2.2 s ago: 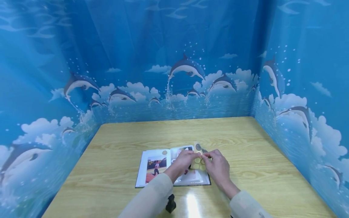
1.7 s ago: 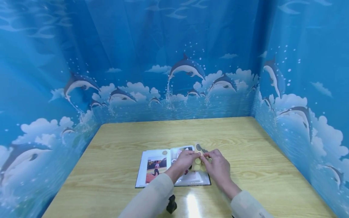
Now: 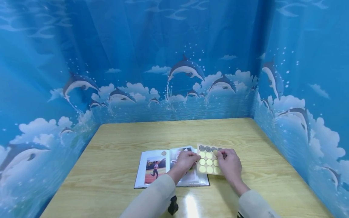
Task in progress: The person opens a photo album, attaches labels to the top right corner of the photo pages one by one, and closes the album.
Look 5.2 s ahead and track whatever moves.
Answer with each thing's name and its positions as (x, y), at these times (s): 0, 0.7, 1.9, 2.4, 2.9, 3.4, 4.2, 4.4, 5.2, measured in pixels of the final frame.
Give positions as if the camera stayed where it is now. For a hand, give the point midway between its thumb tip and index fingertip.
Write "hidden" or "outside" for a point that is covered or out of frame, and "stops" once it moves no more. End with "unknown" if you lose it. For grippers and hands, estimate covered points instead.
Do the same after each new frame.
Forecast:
sheet of round gold stickers: (210, 160) (224, 170) stops
round gold sticker: (216, 153) (221, 152) (203, 150) (195, 147) (190, 146) (189, 148) hidden hidden hidden
left hand: (200, 158) (205, 158) (181, 175) stops
right hand: (218, 153) (223, 152) (204, 150) (196, 147) (191, 146) (189, 148) (186, 154) stops

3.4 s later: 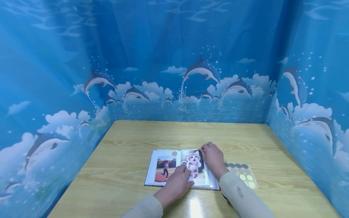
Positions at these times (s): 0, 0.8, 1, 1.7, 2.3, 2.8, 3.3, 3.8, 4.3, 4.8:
right hand: (200, 150) (197, 156) stops

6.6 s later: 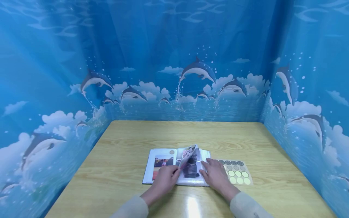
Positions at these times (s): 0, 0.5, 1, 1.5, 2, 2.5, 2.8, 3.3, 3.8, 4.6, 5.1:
sheet of round gold stickers: (234, 173) (234, 173) (234, 173) (234, 173) (234, 173) (234, 173) (234, 173) (234, 173) (231, 173) (224, 155) (223, 154)
left hand: (180, 173) (174, 168) (158, 170) (147, 176) (146, 177) (159, 167) (180, 161) (207, 161) (214, 169) (209, 147) (210, 149)
right hand: (201, 167) (201, 167) (201, 167) (201, 167) (201, 167) (204, 165) (219, 162) (243, 164) (245, 170) (241, 154) (240, 154)

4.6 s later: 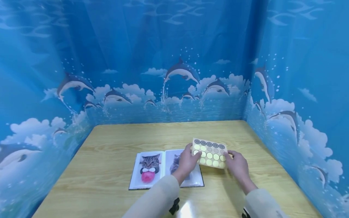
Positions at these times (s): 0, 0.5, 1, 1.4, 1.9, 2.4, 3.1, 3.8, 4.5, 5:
sheet of round gold stickers: (209, 154) (208, 153) (206, 154) (206, 153) (206, 155) (203, 156) (201, 159) (207, 163) (219, 171) (219, 171)
round gold sticker: hidden hidden hidden hidden hidden hidden (207, 155) (217, 154) (216, 153) (208, 154)
left hand: (196, 147) (196, 149) (196, 150) (199, 151) (202, 154) (203, 155) (202, 157) (197, 159) (201, 160) (193, 161)
right hand: (226, 152) (225, 152) (223, 152) (223, 151) (217, 151) (206, 155) (205, 157) (219, 153) (219, 153) (211, 154)

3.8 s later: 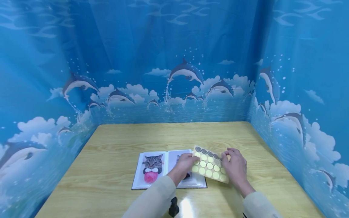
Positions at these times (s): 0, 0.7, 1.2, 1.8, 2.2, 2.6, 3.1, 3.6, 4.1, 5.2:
sheet of round gold stickers: (210, 165) (222, 173) stops
round gold sticker: (221, 156) (219, 155) (211, 156) (203, 154) (194, 154) (185, 152) (173, 150) (164, 150) (162, 152) hidden
left hand: (200, 160) (204, 161) (196, 162) (171, 163) (159, 170) (156, 172) stops
right hand: (223, 154) (223, 154) (214, 155) (205, 154) (196, 154) (187, 152) (174, 150) (164, 150) (163, 151) (158, 164)

